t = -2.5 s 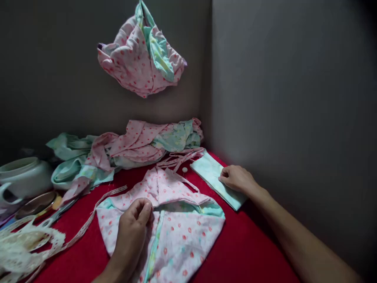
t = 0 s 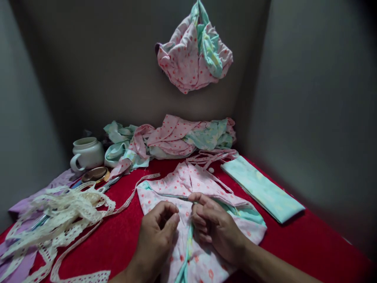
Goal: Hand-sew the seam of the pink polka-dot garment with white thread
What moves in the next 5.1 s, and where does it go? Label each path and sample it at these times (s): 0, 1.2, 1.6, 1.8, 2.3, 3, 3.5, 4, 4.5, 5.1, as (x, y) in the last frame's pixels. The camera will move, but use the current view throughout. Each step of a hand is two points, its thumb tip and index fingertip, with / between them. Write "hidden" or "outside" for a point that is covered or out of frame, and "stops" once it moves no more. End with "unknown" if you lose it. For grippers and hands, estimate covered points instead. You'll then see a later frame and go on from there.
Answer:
sewing needle: (190, 202) (191, 210) (187, 210) (186, 224) (188, 219) (191, 213) (191, 220) stops
white thread: (179, 211) (183, 217) (183, 220) (184, 219) (178, 211) (187, 219) (190, 224) stops
left hand: (181, 213)/(177, 218) (186, 218)/(181, 222) (188, 217)/(182, 221) (188, 220)/(183, 224) (182, 208)/(175, 216) (189, 225)/(189, 228) (192, 226)/(190, 228) (192, 227)/(191, 227) (192, 229)/(191, 232) (192, 230)/(191, 233)
right hand: (195, 209)/(191, 201) (191, 210)/(189, 211) (193, 210)/(184, 204) (183, 227)/(177, 223) (186, 218)/(191, 226) (191, 211)/(192, 219) (191, 218)/(193, 224) (193, 220)/(193, 225) stops

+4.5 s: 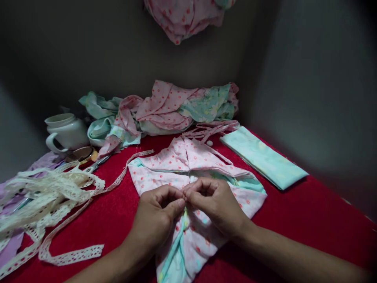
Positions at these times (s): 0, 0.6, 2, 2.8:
right hand: (187, 195)/(188, 200) (186, 197)/(186, 200) (185, 195)/(185, 198) (183, 196)/(180, 198)

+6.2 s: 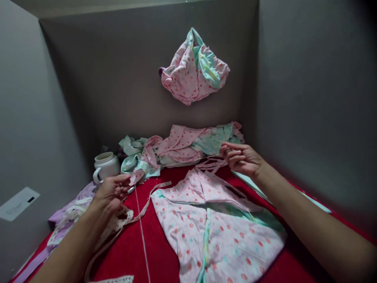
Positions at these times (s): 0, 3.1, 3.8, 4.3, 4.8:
sewing needle: (221, 147) (233, 136) (194, 172) (237, 132) (201, 165)
white thread: (138, 200) (177, 163) (198, 188) (178, 153) (146, 243)
right hand: (224, 144)/(228, 148) (234, 135)/(241, 135) (197, 169)/(202, 176) (241, 132)/(247, 131) (212, 168)/(211, 167)

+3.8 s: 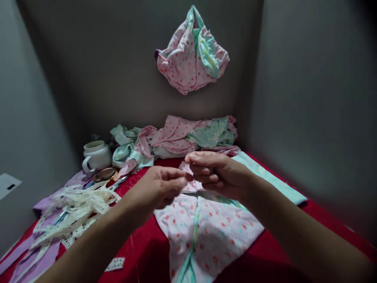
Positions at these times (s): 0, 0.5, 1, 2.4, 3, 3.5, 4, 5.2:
white lace trim bundle: (77, 214) (77, 214) (77, 214) (96, 202) (112, 209) stops
white-handled scissors: (114, 187) (114, 187) (114, 187) (114, 187) (114, 187) (102, 191) (106, 135) (199, 182)
sewing needle: (186, 160) (231, 123) (194, 154) (188, 171) (186, 170) (189, 166) (190, 149) (224, 130)
white thread: (190, 176) (172, 142) (135, 227) (131, 186) stops
left hand: (194, 179)/(194, 180) (117, 153)/(113, 153) (167, 172)/(168, 153) (84, 209)/(96, 206) (81, 200)/(86, 202) (91, 205)/(87, 207) (128, 148)/(125, 143) (199, 188)/(217, 189)
right hand: (190, 157)/(194, 164) (235, 123)/(240, 122) (204, 157)/(203, 156) (188, 172)/(189, 175) (186, 170)/(188, 174) (188, 168)/(189, 171) (191, 149)/(189, 155) (228, 132)/(229, 130)

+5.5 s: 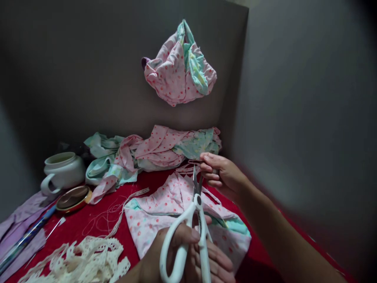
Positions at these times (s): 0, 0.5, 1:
white-handled scissors: (194, 212) (202, 220) (187, 204)
left hand: (201, 238)/(221, 221) (203, 263)/(235, 257) (190, 244)/(219, 243)
right hand: (201, 157)/(204, 158) (209, 152)/(213, 152) (201, 156)/(200, 155)

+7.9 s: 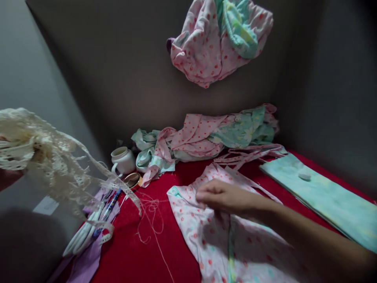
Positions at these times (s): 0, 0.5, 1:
sewing needle: (197, 197) (281, 136) (234, 185)
white thread: (150, 216) (140, 209) (146, 241)
right hand: (195, 198)/(205, 209) (293, 127)/(308, 144) (229, 190)/(241, 204)

